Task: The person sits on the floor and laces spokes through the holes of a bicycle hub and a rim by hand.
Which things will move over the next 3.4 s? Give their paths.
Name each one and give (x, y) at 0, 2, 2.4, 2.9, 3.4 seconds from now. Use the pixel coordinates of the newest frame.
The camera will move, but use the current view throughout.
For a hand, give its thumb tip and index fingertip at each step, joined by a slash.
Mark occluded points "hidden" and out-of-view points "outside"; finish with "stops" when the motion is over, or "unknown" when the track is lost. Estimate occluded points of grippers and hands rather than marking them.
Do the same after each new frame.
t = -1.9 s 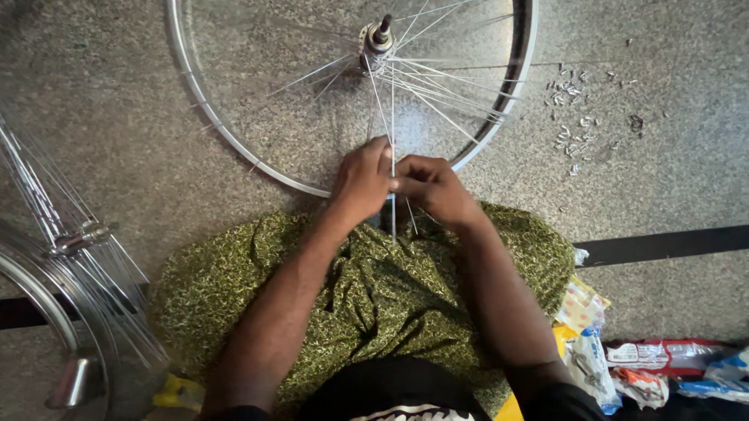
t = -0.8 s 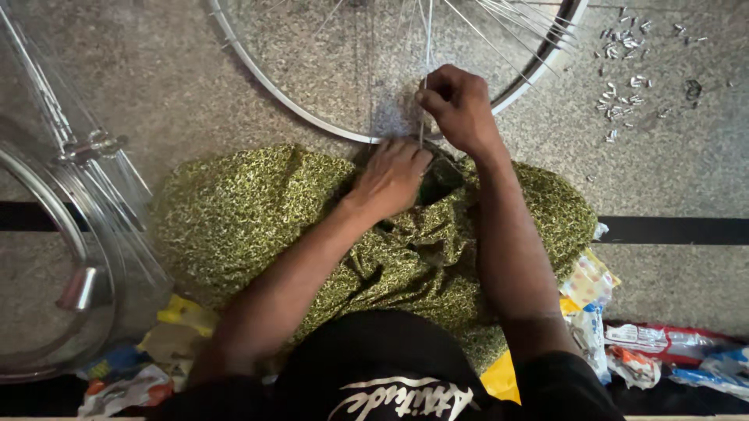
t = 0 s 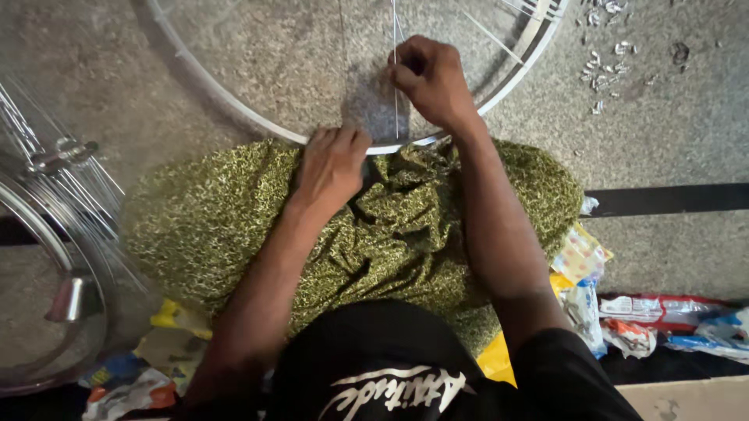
partly laced bicycle wheel (silver rim, hub and spokes): (357, 47) (349, 30) (358, 27) (338, 50) (341, 67)
left hand: (356, 150)/(362, 145) outside outside unknown
right hand: (398, 76)/(400, 73) (395, 64)/(402, 67) (395, 58)/(399, 59) (396, 60)/(403, 64) (400, 56)/(408, 59)

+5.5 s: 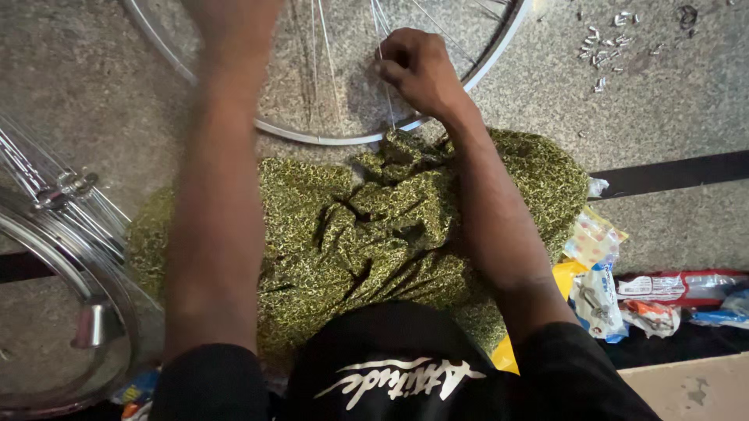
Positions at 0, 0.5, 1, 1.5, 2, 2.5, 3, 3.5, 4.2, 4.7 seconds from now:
partly laced bicycle wheel (silver rim, hub and spokes): (334, 47) (331, 47) (326, 56) (323, 60) (326, 59) (325, 61) (325, 60) (319, 58) (325, 56) (325, 56)
right hand: (382, 69)/(390, 73) (379, 71)/(389, 68) (387, 67)/(390, 68) (385, 65)/(396, 65) (383, 76)/(390, 73) (381, 69)/(390, 63) (382, 71)/(389, 71) (406, 76)/(402, 46) (406, 60)/(410, 72) (403, 75)/(406, 79)

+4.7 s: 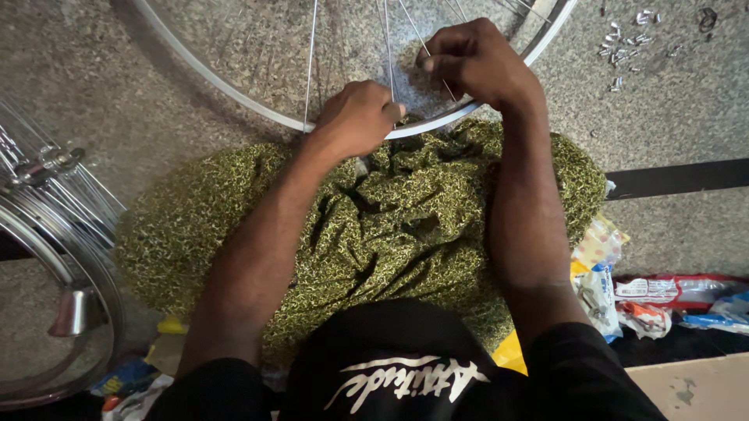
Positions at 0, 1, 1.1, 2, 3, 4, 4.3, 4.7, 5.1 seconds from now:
partly laced bicycle wheel (silver rim, hub and spokes): (345, 41) (353, 40) (353, 40) (328, 17) (271, 17) outside outside outside outside
handful of small metal spoke nipples: (626, 37) (626, 37) (626, 37) (626, 37) hidden hidden (601, 27) (642, 38) (658, 64)
left hand: (403, 108)/(378, 129) (400, 109)/(377, 131) (400, 109)/(378, 131) (383, 117)/(368, 120) (365, 111)/(359, 94) (393, 98)/(385, 62) (397, 97)/(389, 63) (403, 91)/(394, 59) (401, 90)/(391, 62)
right hand: (427, 68)/(428, 72) (433, 72)/(435, 75) (433, 73)/(434, 74) (422, 73)/(428, 64) (619, 149)/(649, 125) (594, 4)/outside (574, 10)/(589, 25) (672, 9)/(660, 19) (673, 47)/(672, 40)

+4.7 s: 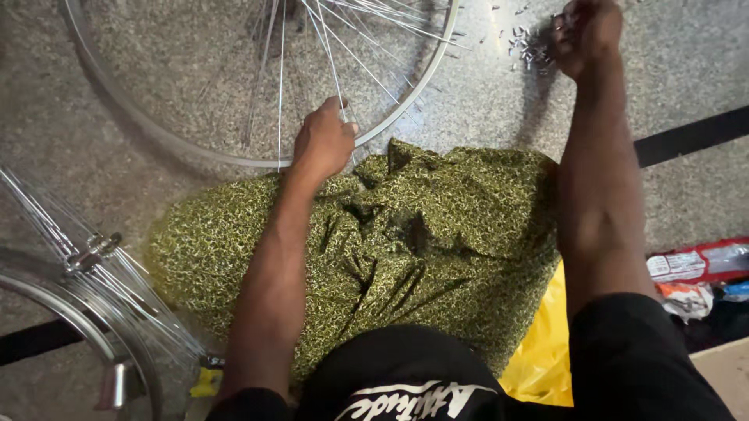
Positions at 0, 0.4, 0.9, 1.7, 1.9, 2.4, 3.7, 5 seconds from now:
partly laced bicycle wheel (silver rim, hub and spokes): (263, 53) (259, 64) (258, 86) (259, 92) (262, 97) (260, 95) (264, 84) (256, 92)
handful of small metal spoke nipples: (564, 29) (577, 42) (381, 184) (364, 177) (364, 179) (361, 178) (363, 178) (395, 161)
left hand: (352, 125)/(340, 104) (350, 125)/(337, 107) (355, 120)/(339, 118) (356, 120)/(342, 118) (357, 119)/(341, 117) (357, 117)/(342, 117) (350, 119)/(338, 117) (378, 137)/(368, 112)
right hand: outside/(573, 10) (583, 25)/(580, 19) (387, 164)/(382, 154) (363, 164)/(365, 155) (363, 165)/(363, 156) (377, 146)/(364, 151) (379, 146)/(363, 146) (396, 143)/(398, 138)

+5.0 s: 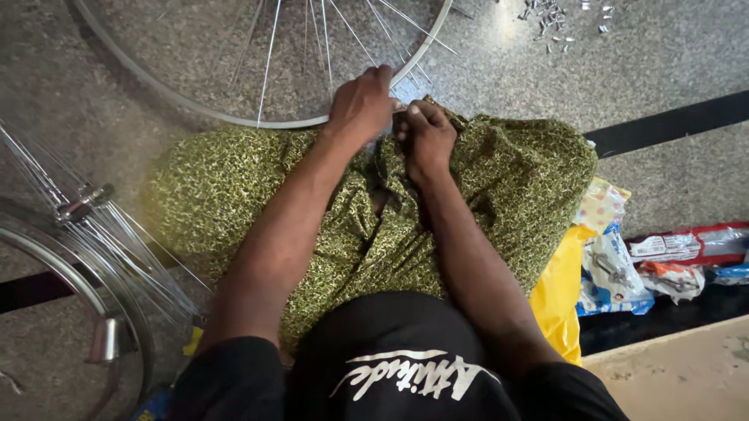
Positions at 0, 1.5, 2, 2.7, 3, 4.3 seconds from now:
partly laced bicycle wheel (silver rim, hub and spokes): (269, 41) (264, 42) (266, 41) (264, 41) (267, 41) (299, 24)
handful of small metal spoke nipples: (408, 126) (406, 126) (403, 122) (399, 118) (404, 115) (439, 110)
left hand: (392, 101)/(383, 75) (392, 96)/(380, 80) (390, 97)/(380, 81) (384, 91)/(380, 83) (388, 99)/(383, 81) (346, 146)/(337, 140)
right hand: (410, 109)/(411, 105) (405, 113)/(407, 104) (404, 112)/(405, 105) (416, 96)/(402, 93) (414, 97)/(404, 93) (456, 82)/(447, 89)

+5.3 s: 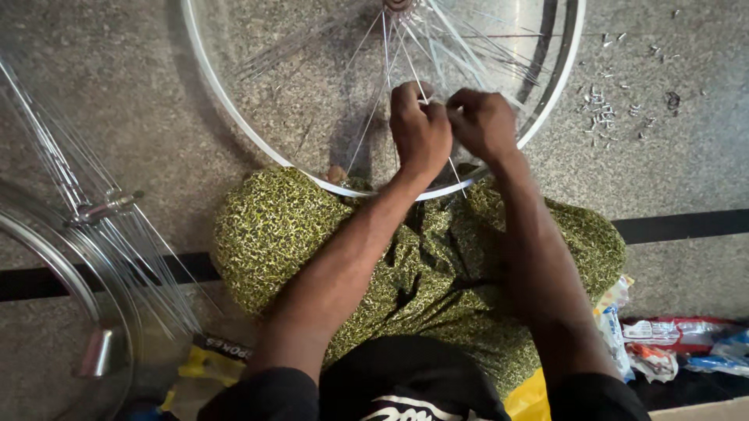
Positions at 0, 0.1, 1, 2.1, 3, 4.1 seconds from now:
handful of small metal spoke nipples: (470, 117) (490, 97) outside (510, 23) outside (548, 144)
left hand: (433, 100)/(426, 92) (433, 102)/(424, 88) (438, 95)/(430, 84) (440, 96)/(434, 89) (440, 93)/(434, 88) (447, 123)/(445, 111)
right hand: (447, 111)/(449, 105) (465, 89)/(465, 83) outside (482, 1)/outside outside/(506, 5) (563, 124)/(556, 104)

